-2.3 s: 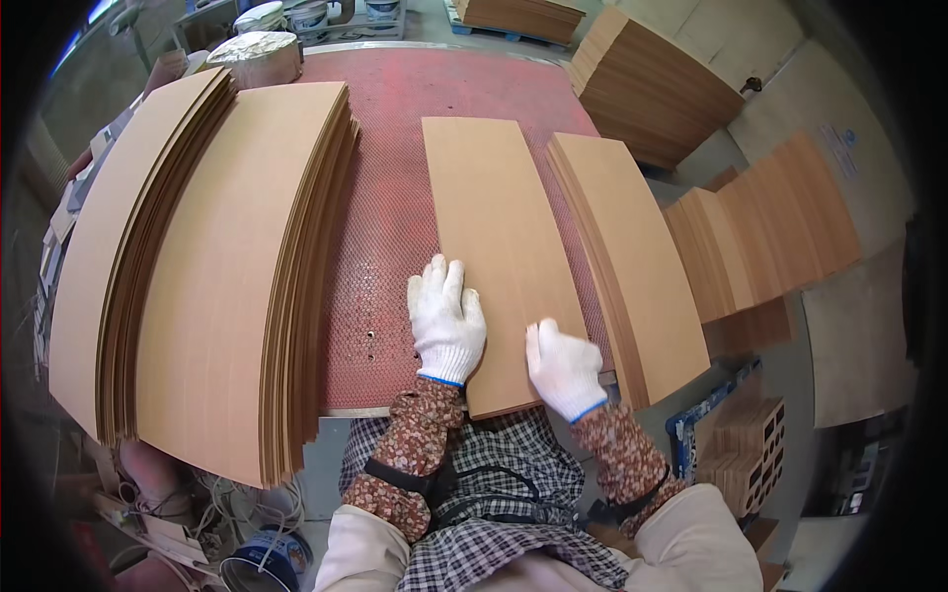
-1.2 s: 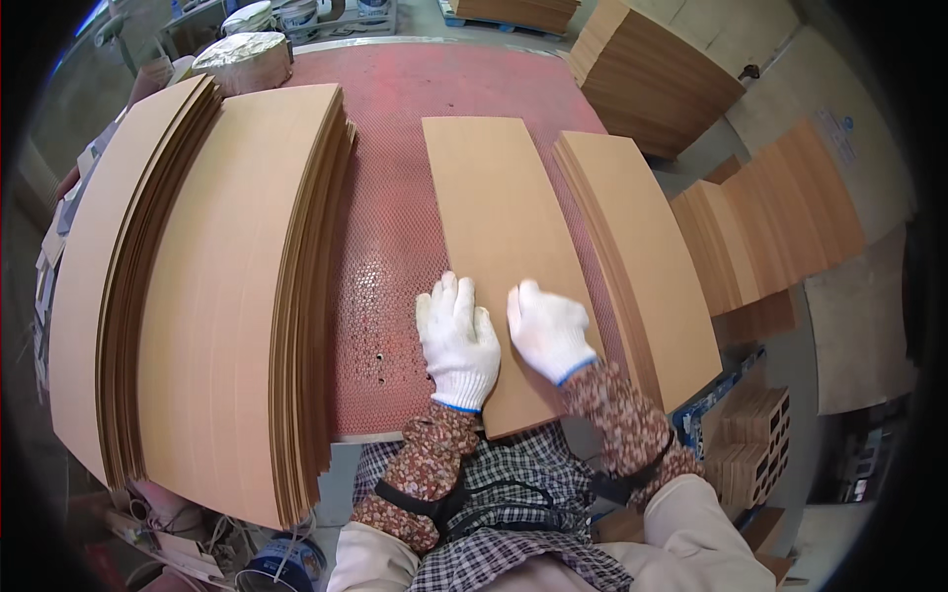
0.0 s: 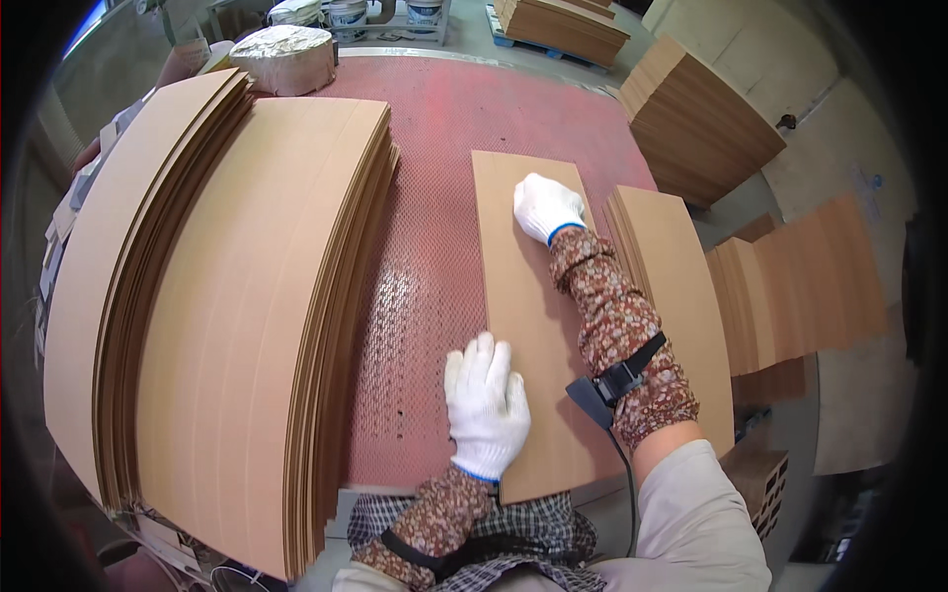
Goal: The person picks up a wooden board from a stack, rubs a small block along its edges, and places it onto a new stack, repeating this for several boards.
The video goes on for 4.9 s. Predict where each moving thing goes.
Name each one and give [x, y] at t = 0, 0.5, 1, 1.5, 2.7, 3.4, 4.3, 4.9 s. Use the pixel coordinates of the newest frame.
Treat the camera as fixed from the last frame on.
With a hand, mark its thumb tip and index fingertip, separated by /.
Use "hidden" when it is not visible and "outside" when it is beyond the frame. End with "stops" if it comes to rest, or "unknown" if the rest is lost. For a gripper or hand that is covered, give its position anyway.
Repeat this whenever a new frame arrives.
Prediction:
small sanding block: hidden hidden [554, 485] [532, 484] hidden hidden [614, 449] [621, 447]
left hand: [510, 380]/[504, 346] [501, 372]/[493, 343] [505, 388]/[499, 363] [500, 393]/[494, 370] [525, 528]/[520, 503] [497, 387]/[491, 361] [510, 430]/[505, 410] [509, 490]/[491, 453]
right hand: [521, 199]/[524, 203] [541, 389]/[556, 394] [550, 487]/[564, 500] [527, 487]/[544, 497] [518, 223]/[517, 221] [514, 333]/[532, 339] [608, 453]/[616, 460] [620, 451]/[619, 456]

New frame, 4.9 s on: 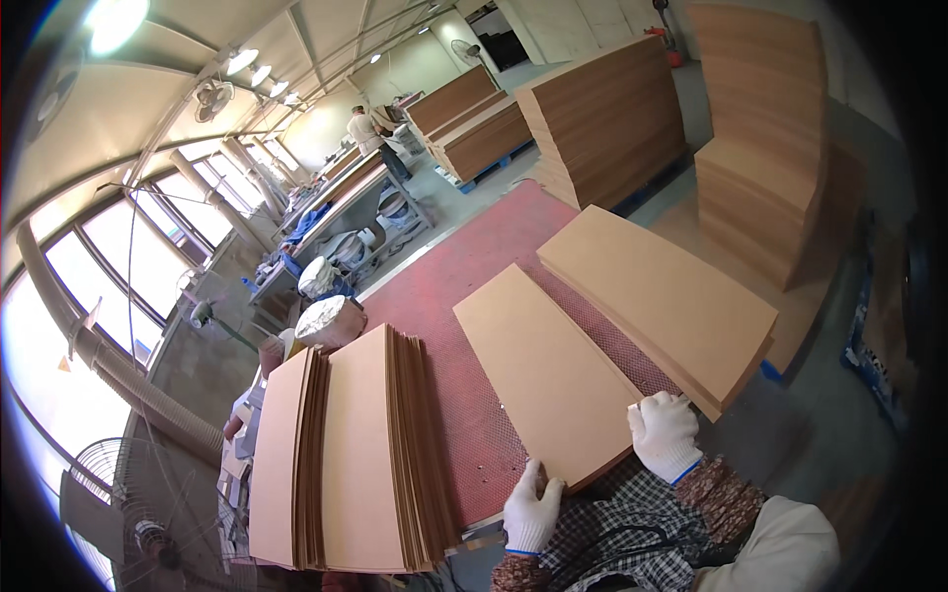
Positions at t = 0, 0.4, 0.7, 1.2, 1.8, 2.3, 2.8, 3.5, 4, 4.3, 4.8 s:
light brown wooden board: [544, 370] [527, 386] [493, 402] [390, 442] [379, 452] stops
small sanding block: [635, 408] [622, 442] [585, 470] [461, 512] [412, 524] [551, 464] [652, 426] hidden hidden hidden hidden
left hand: [558, 479]/[539, 461] [499, 487]/[508, 483] [439, 513]/[449, 506] [370, 550]/[363, 547] [359, 553]/[352, 551] [481, 506]/[477, 489] [532, 400]/[511, 393] [510, 418]/[492, 406] [522, 403]/[497, 395] [562, 435]/[535, 415] [598, 460]/[564, 442]
right hand: [630, 412]/[645, 416] [614, 445]/[630, 442] [573, 464]/[573, 445] [451, 510]/[453, 495] [402, 526]/[413, 513] [544, 463]/[559, 468] [647, 430]/[665, 432] [602, 432]/[606, 425] [556, 362]/[556, 347] [576, 323]/[579, 312] [551, 291]/[558, 283]

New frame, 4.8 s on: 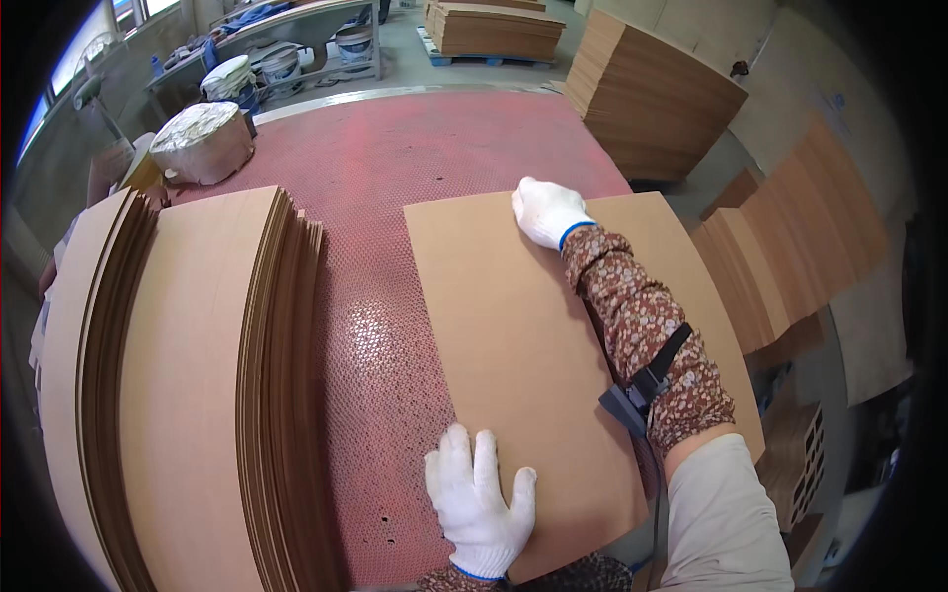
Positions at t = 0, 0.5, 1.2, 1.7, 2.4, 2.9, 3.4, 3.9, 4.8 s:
small sanding block: hidden hidden [553, 339] [577, 454] [531, 366] hidden hidden hidden [544, 464]
left hand: [524, 476]/[488, 439] [531, 469]/[501, 429] [451, 350]/[422, 317] [445, 355]/[417, 323] [446, 355]/[417, 320] [454, 372]/[427, 331] [488, 412]/[459, 369] [456, 364]/[427, 331] [456, 360]/[429, 330]
right hand: [522, 203]/[529, 198] [524, 187]/[535, 187] [550, 346]/[569, 348] [571, 457]/[588, 467] [528, 373]/[546, 378] [479, 196]/[486, 195] [475, 162]/[480, 165] [503, 268]/[511, 265] [541, 468]/[559, 479]

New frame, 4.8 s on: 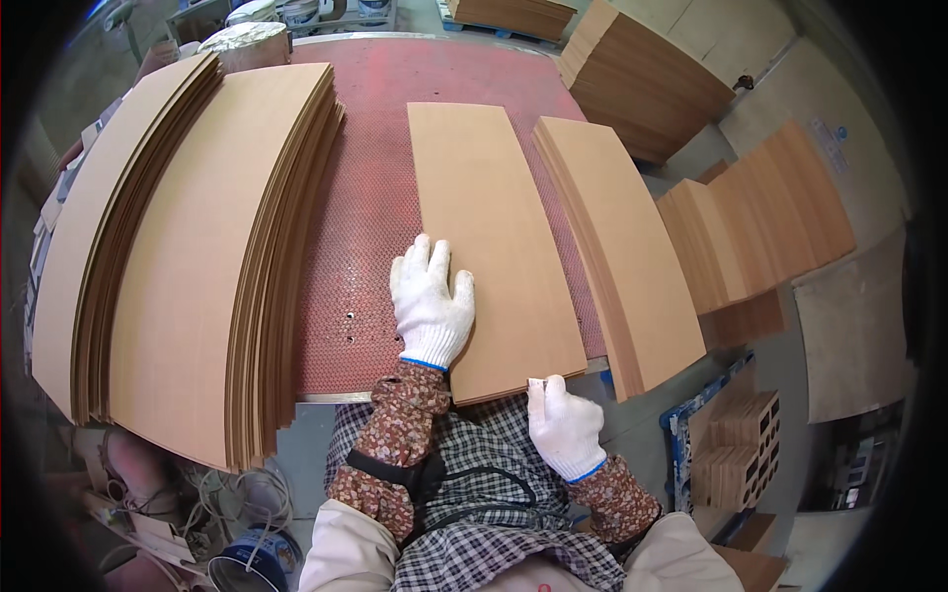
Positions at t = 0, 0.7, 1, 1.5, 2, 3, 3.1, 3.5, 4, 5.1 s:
small sanding block: [535, 385] hidden hidden hidden hidden [511, 387] [510, 388] [491, 293] hidden hidden
left hand: [462, 275]/[441, 245] [466, 280]/[443, 245] [465, 291]/[441, 250] [483, 325]/[461, 283] [466, 275]/[442, 243] [445, 277]/[434, 251] [444, 278]/[434, 254] [440, 275]/[431, 251] [465, 302]/[449, 265] [448, 270]/[438, 241]
right hand: [532, 388]/[548, 402] [497, 215]/[511, 221] [472, 141]/[480, 143] [473, 112]/[477, 117] [490, 187]/[503, 189] [509, 388]/[524, 403] [508, 391]/[524, 406] [486, 298]/[503, 306] [461, 151]/[473, 152] [470, 180]/[486, 185]

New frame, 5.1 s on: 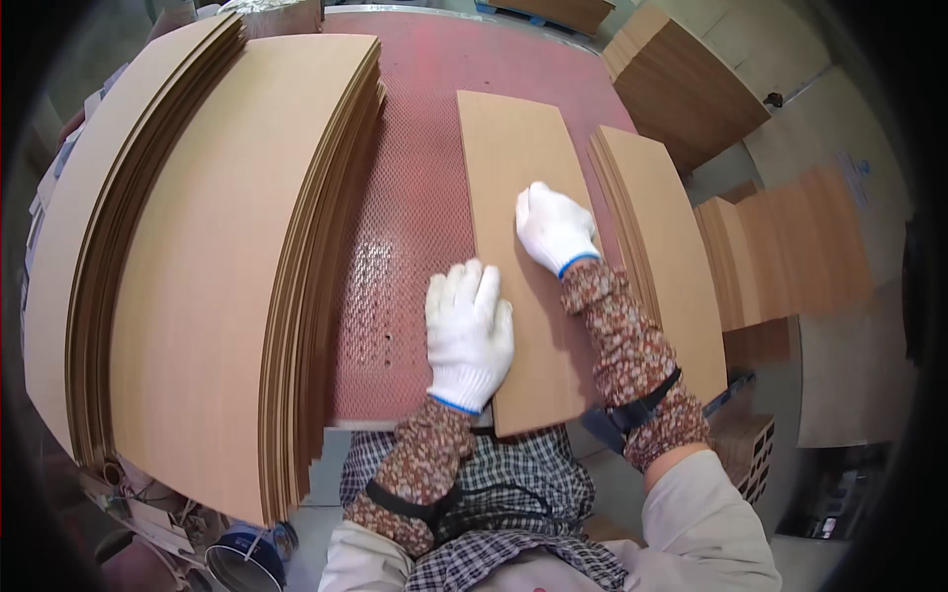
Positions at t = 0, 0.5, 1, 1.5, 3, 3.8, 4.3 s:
small sanding block: hidden [550, 403] [533, 434] hidden hidden [552, 429] hidden
left hand: [500, 306]/[493, 275] [492, 311]/[487, 293] [493, 320]/[486, 305] [488, 320]/[476, 293] [488, 321]/[476, 288] [488, 320]/[478, 313] [510, 421]/[492, 394]
right hand: [522, 200]/[536, 206] [544, 406]/[559, 421] [528, 437]/[545, 450] [511, 325]/[527, 330] [494, 191]/[509, 197] [546, 432]/[561, 444] [619, 390]/[621, 397]

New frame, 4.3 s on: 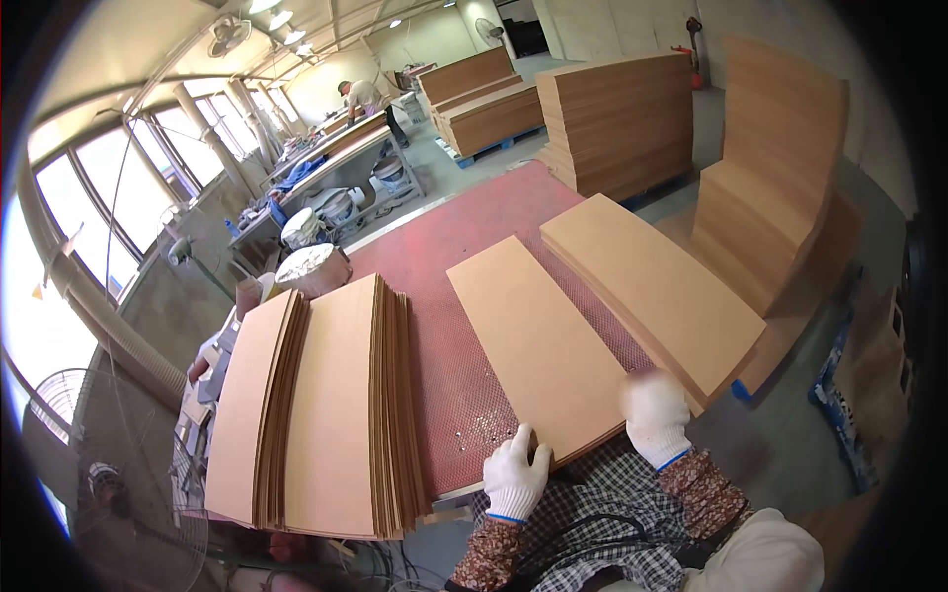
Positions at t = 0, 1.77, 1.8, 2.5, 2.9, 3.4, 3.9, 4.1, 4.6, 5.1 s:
light brown wooden board: [536, 340] [351, 403] [353, 403] [334, 403] stops
small sanding block: hidden [395, 503] [395, 501] [606, 427] [635, 412] [611, 380] hidden hidden hidden hidden
left hand: [545, 445]/[528, 432] [328, 511]/[316, 507] [328, 511]/[316, 507] [492, 436]/[480, 416] [530, 383]/[508, 370] [529, 384]/[507, 368] [535, 394]/[511, 374] [534, 393]/[506, 370] [541, 391]/[512, 372] [525, 380]/[505, 364]
right hand: [629, 392]/[642, 397] [392, 503]/[404, 505] [391, 502]/[402, 504] [601, 428]/[616, 430] [631, 414]/[648, 418] [610, 385]/[623, 385] [537, 279]/[545, 274] [509, 250]/[523, 247] [506, 232]/[512, 231] [557, 302]/[570, 297]

